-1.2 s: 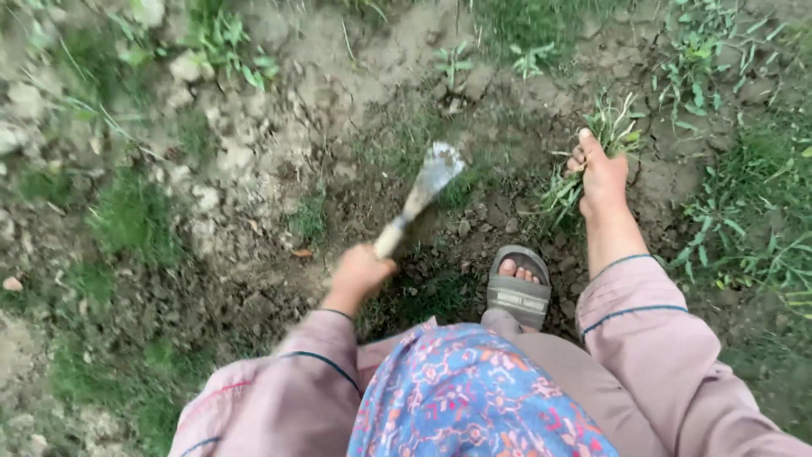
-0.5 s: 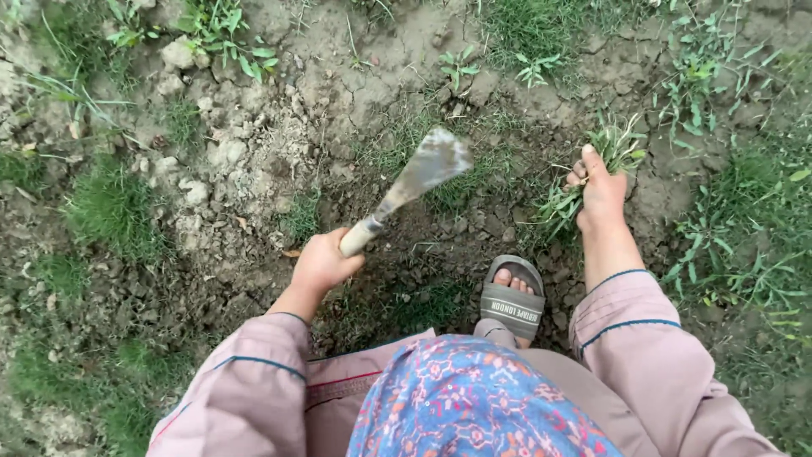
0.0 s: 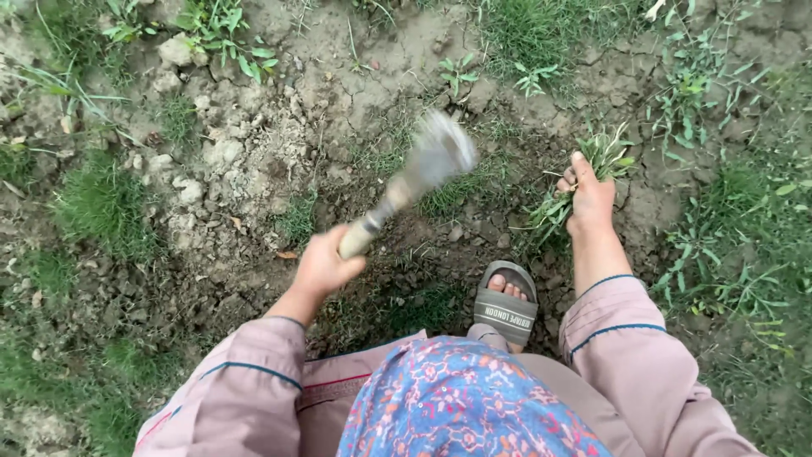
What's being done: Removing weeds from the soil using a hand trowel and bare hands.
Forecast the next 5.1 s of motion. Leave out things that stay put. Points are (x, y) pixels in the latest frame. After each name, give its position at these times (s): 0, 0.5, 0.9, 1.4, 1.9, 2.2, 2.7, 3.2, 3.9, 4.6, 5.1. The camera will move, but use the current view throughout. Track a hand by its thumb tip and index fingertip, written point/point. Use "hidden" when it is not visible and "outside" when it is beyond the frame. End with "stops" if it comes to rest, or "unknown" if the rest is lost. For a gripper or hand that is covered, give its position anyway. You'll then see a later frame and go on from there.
hand trowel with pale handle: (403, 189) (421, 162) (409, 176) (444, 163) (471, 178) (486, 164) (475, 158) (492, 170) (476, 167) (473, 171) (470, 176)
bunch of green weeds: (584, 182) (568, 182) (589, 192) (589, 203) (498, 180) (518, 141) (502, 137) (520, 141) (584, 123) (524, 88) (538, 86)
left hand: (362, 258)/(359, 239) (394, 239)/(384, 220) (383, 245)/(369, 236) (416, 238)/(412, 220) (491, 193)/(486, 187) (514, 175)/(511, 174) (494, 175)/(496, 164) (512, 192)/(514, 180) (481, 204)/(472, 187) (476, 209)/(466, 192) (474, 215)/(465, 197)
right hand: (576, 155)/(579, 161) (559, 156)/(562, 166) (588, 160)/(591, 164) (575, 178)/(580, 172) (489, 137)/(472, 163) (500, 118)/(480, 147) (483, 121)/(467, 145) (504, 129)/(478, 154) (567, 86)/(562, 103) (508, 85)/(529, 87) (521, 84)/(540, 82)

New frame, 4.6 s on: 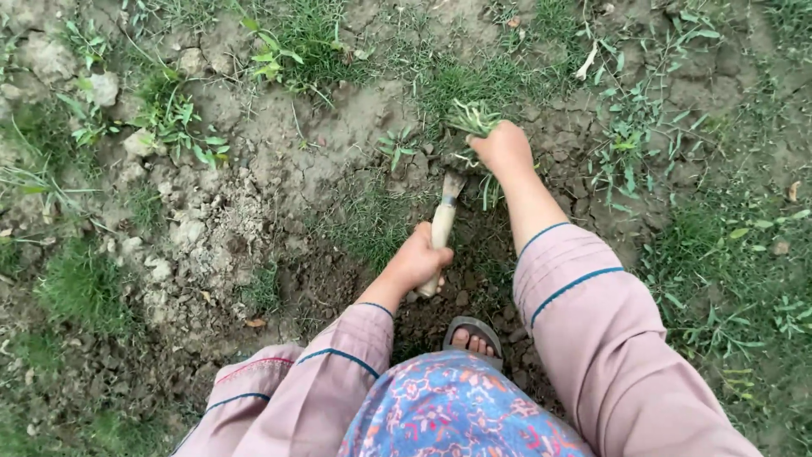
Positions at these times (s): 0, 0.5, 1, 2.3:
bunch of green weeds: (486, 143) (498, 141) (502, 140) (580, 160)
left hand: (450, 254)/(440, 239) (449, 259)/(439, 243) (454, 258)/(443, 241) (459, 237)/(447, 220)
right hand: (471, 142)/(490, 143) (483, 140)/(499, 138) (485, 140)/(504, 138) (559, 146)/(554, 137)

